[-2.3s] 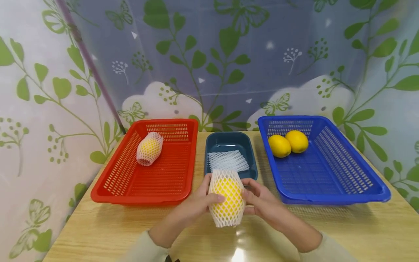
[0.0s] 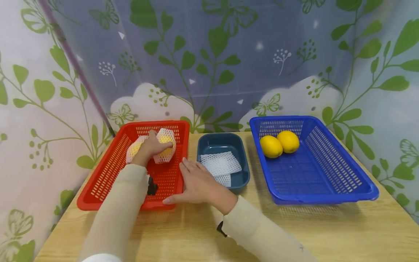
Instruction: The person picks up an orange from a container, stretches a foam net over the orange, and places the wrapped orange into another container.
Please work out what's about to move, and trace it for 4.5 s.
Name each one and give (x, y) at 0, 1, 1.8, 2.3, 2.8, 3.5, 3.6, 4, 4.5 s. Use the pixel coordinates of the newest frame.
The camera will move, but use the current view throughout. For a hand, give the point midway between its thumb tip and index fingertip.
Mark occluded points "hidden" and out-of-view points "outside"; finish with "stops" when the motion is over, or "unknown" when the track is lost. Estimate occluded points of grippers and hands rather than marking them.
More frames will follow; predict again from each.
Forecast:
left hand: (165, 138) (168, 142) (168, 141) (167, 138) (183, 133) (221, 145) (229, 147) (255, 159) (270, 170)

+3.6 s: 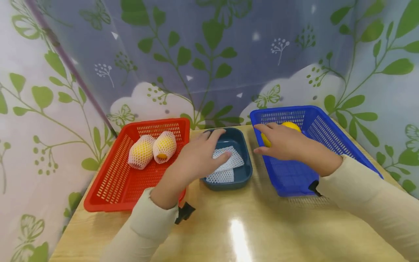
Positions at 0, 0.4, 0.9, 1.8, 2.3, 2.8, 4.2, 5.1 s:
orange: (291, 130) (291, 130) (291, 130) (288, 134) (289, 134) (295, 129) (252, 153) (236, 193)
left hand: (228, 142) (255, 153) (271, 164) unknown
right hand: (252, 138) (265, 128) (277, 124) (286, 128) (287, 129) (293, 123) (247, 149) (234, 187)

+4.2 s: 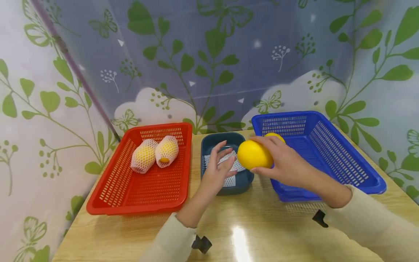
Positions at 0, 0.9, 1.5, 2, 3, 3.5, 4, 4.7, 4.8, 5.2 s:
orange: (255, 156) (240, 195) (235, 186) (235, 189) (231, 206) (230, 210) (231, 212) (232, 218) stops
white foam net sleeve: (226, 163) (226, 163) (226, 163) (226, 163) (226, 163) (226, 163) (226, 163) (226, 163) (226, 163) (216, 165)
left hand: (230, 148) (233, 178) (223, 173) (225, 176) (232, 201) (230, 204) (231, 205) (233, 210) stops
right hand: (249, 153) (237, 191) (237, 179) (234, 182) (228, 202) (227, 206) (235, 194) (225, 159) (225, 161) (228, 164)

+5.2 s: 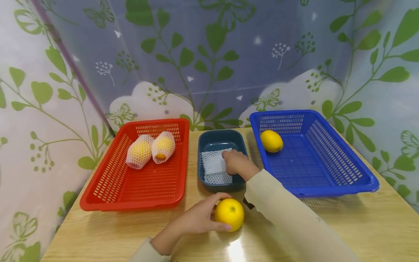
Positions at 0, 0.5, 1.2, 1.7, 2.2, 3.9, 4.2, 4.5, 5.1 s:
white foam net sleeve: (217, 162) (217, 161) (211, 148) (213, 152) (225, 162) (238, 191) (226, 203) (222, 202) (230, 201)
left hand: (230, 207) (231, 208) (230, 207) (230, 207) (226, 198) (219, 177) (221, 180) (218, 178) (214, 195)
right hand: (225, 161) (226, 161) (225, 153) (227, 158) (235, 171) unknown

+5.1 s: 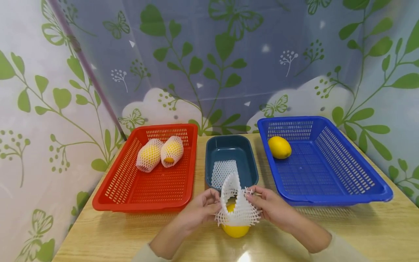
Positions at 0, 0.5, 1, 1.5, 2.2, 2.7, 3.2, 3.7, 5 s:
orange: (236, 221) (236, 221) (235, 220) (235, 220) (235, 213) (237, 189) (235, 189) (235, 190) (234, 194)
white foam net sleeve: (237, 204) (237, 216) (235, 219) (234, 220) (235, 212) (236, 186) (236, 186) (235, 187) (235, 195)
left hand: (221, 199) (219, 211) (219, 214) (218, 211) (224, 204) (225, 181) (219, 176) (223, 180) (220, 181)
right hand: (243, 193) (246, 205) (246, 208) (246, 202) (243, 199) (246, 178) (245, 178) (245, 179) (244, 182)

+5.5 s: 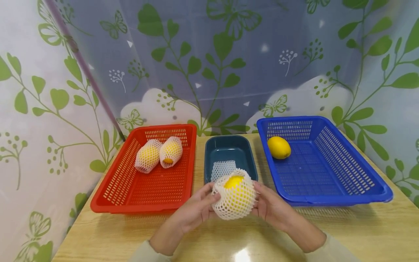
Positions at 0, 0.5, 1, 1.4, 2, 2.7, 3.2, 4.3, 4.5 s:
orange: (236, 194) (232, 194) (233, 195) (237, 195) (237, 192) (232, 196) (232, 201) (235, 207) (234, 206)
white foam net sleeve: (234, 196) (234, 195) (234, 196) (235, 196) (238, 195) (232, 199) (232, 204) (235, 209) (234, 208)
left hand: (223, 186) (219, 179) (221, 181) (223, 185) (221, 179) (226, 185) (224, 187) (229, 192) (228, 191)
right hand: (246, 182) (244, 182) (244, 183) (247, 181) (246, 180) (243, 184) (243, 187) (242, 193) (241, 192)

